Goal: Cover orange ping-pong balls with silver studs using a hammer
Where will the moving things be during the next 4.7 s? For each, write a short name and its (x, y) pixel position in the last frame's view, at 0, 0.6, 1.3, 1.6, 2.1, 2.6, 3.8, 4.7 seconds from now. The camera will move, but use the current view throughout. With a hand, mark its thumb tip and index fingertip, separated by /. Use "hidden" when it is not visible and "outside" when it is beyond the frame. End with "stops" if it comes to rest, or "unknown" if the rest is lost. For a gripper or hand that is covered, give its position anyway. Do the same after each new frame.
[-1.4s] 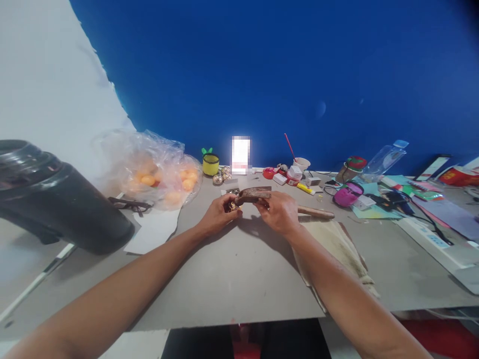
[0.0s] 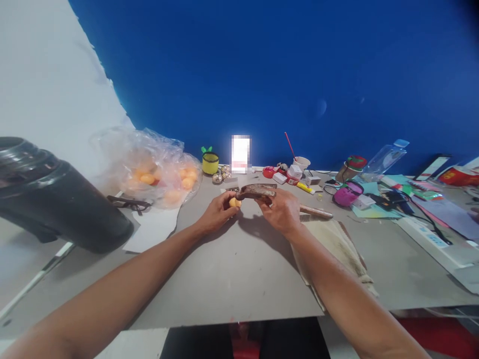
wooden-handled claw hammer: (281, 201) (279, 203) (279, 202) (281, 200) (281, 201) (282, 201) (295, 197) (297, 200)
orange ping-pong ball partly covered in studs: (234, 202) (235, 205) (234, 205) (235, 205) (233, 202) (233, 202) (236, 205) (247, 205)
right hand: (258, 198)/(262, 198) (256, 199)/(259, 199) (258, 199)/(260, 197) (261, 196)/(264, 195) (260, 197)/(263, 196) (260, 198)/(263, 199) (273, 192)/(274, 188) (243, 212)/(241, 201)

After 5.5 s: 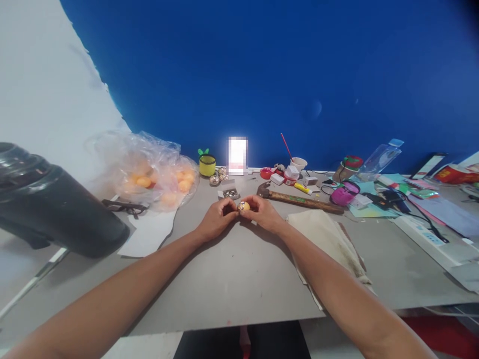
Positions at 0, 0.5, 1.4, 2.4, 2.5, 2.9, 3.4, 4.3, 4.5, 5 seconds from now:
orange ping-pong ball partly covered in studs: (244, 207) (240, 207) (239, 210) (242, 208) (240, 208) stops
left hand: (239, 213)/(236, 214) (236, 212)/(238, 204) (236, 213)/(237, 210) (231, 214)/(236, 212) (232, 213)/(237, 211) (236, 213)/(238, 205) (235, 207)/(235, 205) (234, 210)/(238, 204) stops
right hand: (240, 214)/(241, 205) (237, 214)/(234, 202) (234, 217)/(235, 206) (239, 214)/(239, 204) (236, 215)/(237, 204) (234, 218)/(232, 207) (234, 219)/(230, 208) (244, 210)/(236, 205) (245, 210)/(238, 205) (246, 203)/(246, 204)

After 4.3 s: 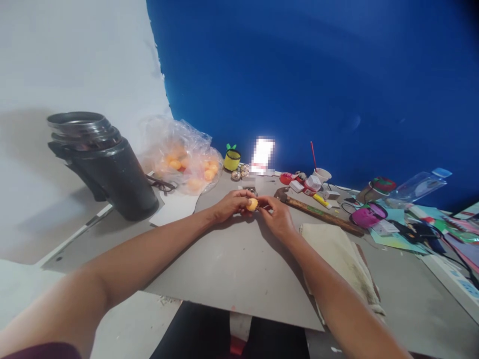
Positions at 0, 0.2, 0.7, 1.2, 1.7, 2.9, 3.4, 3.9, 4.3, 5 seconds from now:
left hand: (253, 206)/(256, 201) (254, 206)/(257, 202) (259, 211)/(259, 202) (259, 214)/(259, 203) (256, 215)/(259, 201) (263, 218)/(266, 204) (260, 213)/(262, 205) (259, 211)/(259, 208) (262, 213)/(261, 210) (258, 218)/(261, 207)
right hand: (261, 208)/(254, 202) (262, 209)/(256, 202) (265, 202)/(264, 203) (262, 204)/(263, 203) (262, 205)/(263, 206) (260, 204)/(262, 207) (261, 207)/(262, 209) (261, 209)/(259, 211) (262, 210)/(260, 211) (262, 204)/(265, 204)

